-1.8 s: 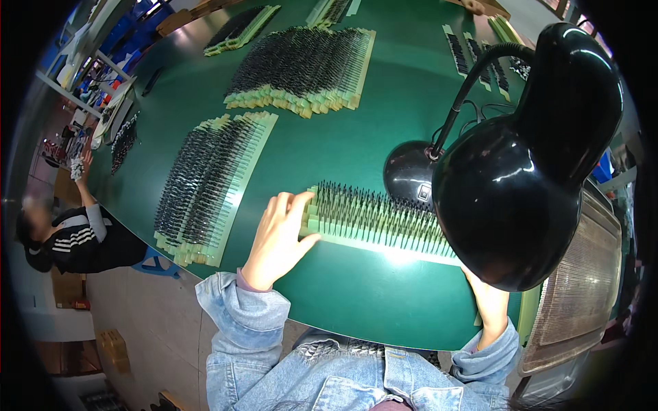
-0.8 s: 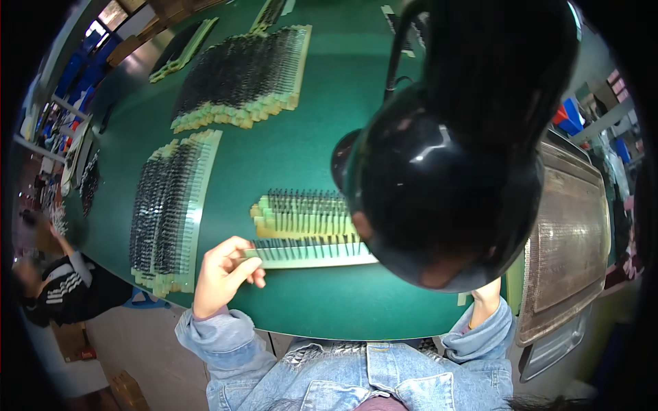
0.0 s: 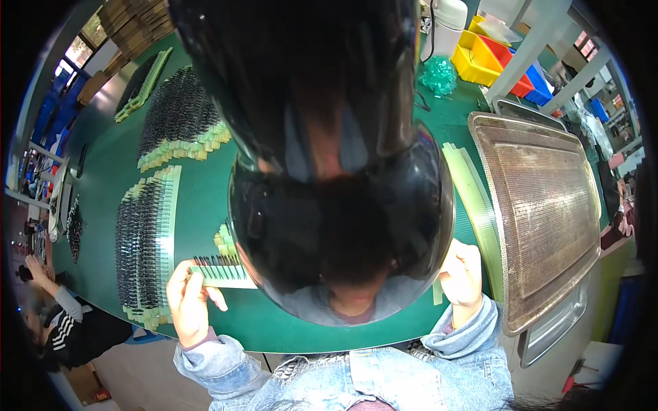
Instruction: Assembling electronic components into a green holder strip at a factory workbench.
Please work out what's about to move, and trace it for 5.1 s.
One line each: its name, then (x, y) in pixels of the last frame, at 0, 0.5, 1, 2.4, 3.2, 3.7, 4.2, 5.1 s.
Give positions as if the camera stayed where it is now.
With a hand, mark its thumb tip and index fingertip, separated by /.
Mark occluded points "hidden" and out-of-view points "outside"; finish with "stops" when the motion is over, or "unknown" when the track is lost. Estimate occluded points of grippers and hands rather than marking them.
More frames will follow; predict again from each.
green holder strip with black components: (228, 273) (227, 273) (271, 272) (238, 254) (335, 296) (172, 240) stops
green holder strip with black components: (250, 249) (250, 249) (250, 249) (250, 249) (250, 249) (250, 249) (250, 249) (260, 269)
left hand: (193, 272)/(201, 264) (188, 271)/(197, 264) (218, 271)/(229, 269) (227, 252)/(216, 222) (292, 311)/(295, 283) (175, 299)/(173, 295) (188, 278)/(165, 261) (214, 278)/(212, 270)
right hand: (440, 257)/(429, 260) (446, 246)/(430, 244) (454, 241)/(462, 209) (497, 224)/(483, 203) (474, 222)/(460, 217) (456, 235)/(446, 214) (414, 246)/(428, 213) (414, 252)/(415, 231)

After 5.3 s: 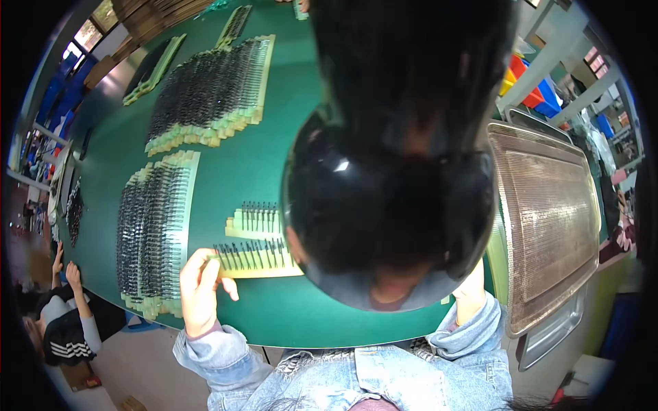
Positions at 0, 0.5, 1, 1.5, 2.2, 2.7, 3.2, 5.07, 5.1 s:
green holder strip with black components: (269, 260) (243, 272) (276, 281) (306, 274) (299, 263) (263, 252) (248, 237) (188, 226) (188, 226)
green holder strip with black components: (262, 221) (262, 221) (262, 221) (262, 221) (262, 221) (262, 221) hidden (299, 232) (301, 231)
left hand: (213, 262)/(220, 257) (199, 273)/(202, 258) (211, 284)/(217, 275) (250, 282)/(255, 276) (248, 258)/(241, 231) (234, 247)/(228, 222) (248, 248)/(234, 221) (247, 243)/(233, 208) (246, 241)/(235, 209)
right hand: (441, 238)/(431, 235) (454, 252)/(436, 243) (465, 239)/(455, 224) (483, 235)/(486, 214) (505, 222)/(493, 219) (501, 229)/(483, 223) (480, 226)/(469, 216) (400, 255)/(412, 224) (402, 254)/(414, 225)

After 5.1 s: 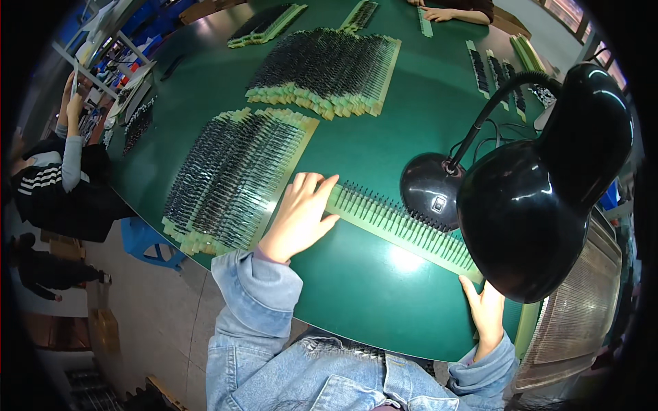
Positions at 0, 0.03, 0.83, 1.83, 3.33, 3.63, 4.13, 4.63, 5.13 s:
green holder strip with black components: (401, 226) (403, 226) (396, 239) (338, 246) (409, 269) (411, 268) (415, 265) (400, 254) (380, 238)
left hand: (334, 218)/(336, 180) (334, 216)/(336, 182) (325, 232)/(327, 227) (261, 222)/(267, 211) (346, 266)/(351, 255) (358, 264)/(362, 255) (366, 256)/(366, 230) (355, 245)/(355, 212) (347, 233)/(343, 202)
right hand: (460, 281)/(480, 258) (462, 281)/(481, 260) (503, 288)/(509, 270) (510, 301)/(495, 295) (515, 284)/(525, 259) (514, 283)/(530, 264) (545, 278)/(538, 257) (543, 282)/(540, 266) (541, 283)/(535, 270)

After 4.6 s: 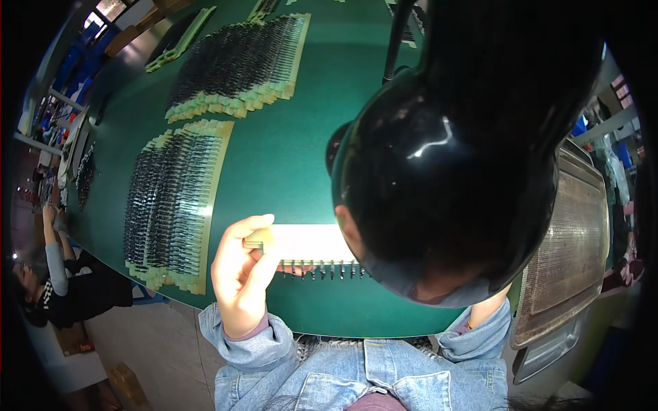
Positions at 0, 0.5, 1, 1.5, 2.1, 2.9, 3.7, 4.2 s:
green holder strip with black components: (321, 250) (282, 240) (255, 231) (301, 257) (328, 277) (375, 300) (358, 303) (366, 300)
left hand: (273, 251)/(264, 216) (264, 239)/(253, 208) (255, 241)/(236, 203) (253, 281)/(257, 225) (305, 285)/(302, 267) (341, 308)/(348, 293) (345, 311)/(353, 301) (327, 306)/(328, 285)
right hand: (519, 228)/(510, 212) (516, 231)/(505, 218) (512, 232)/(502, 214) (518, 228)/(503, 221) (496, 242)/(505, 220) (466, 259)/(471, 251) (425, 274)/(433, 272) (445, 275)/(447, 266)

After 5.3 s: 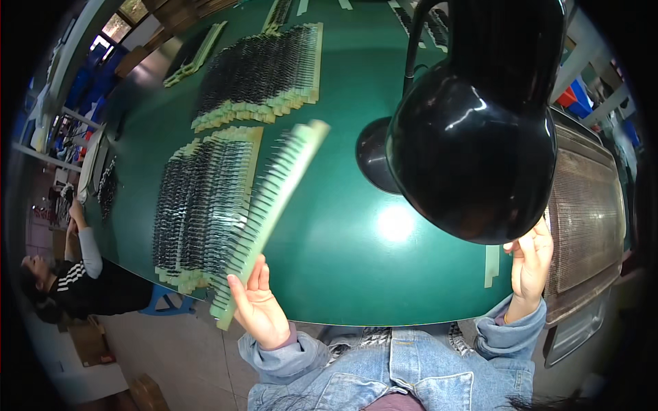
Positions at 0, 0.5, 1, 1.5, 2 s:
green holder strip with black components: (262, 216) (250, 205) (250, 205) (250, 205) hidden
left hand: (233, 277)/(243, 255) (228, 261)/(244, 241) (239, 268)/(255, 245) unknown
right hand: (522, 229)/(520, 220) (510, 216)/(512, 211) (501, 210)/(505, 198) (522, 247)/(525, 241) (520, 286)/(526, 280)

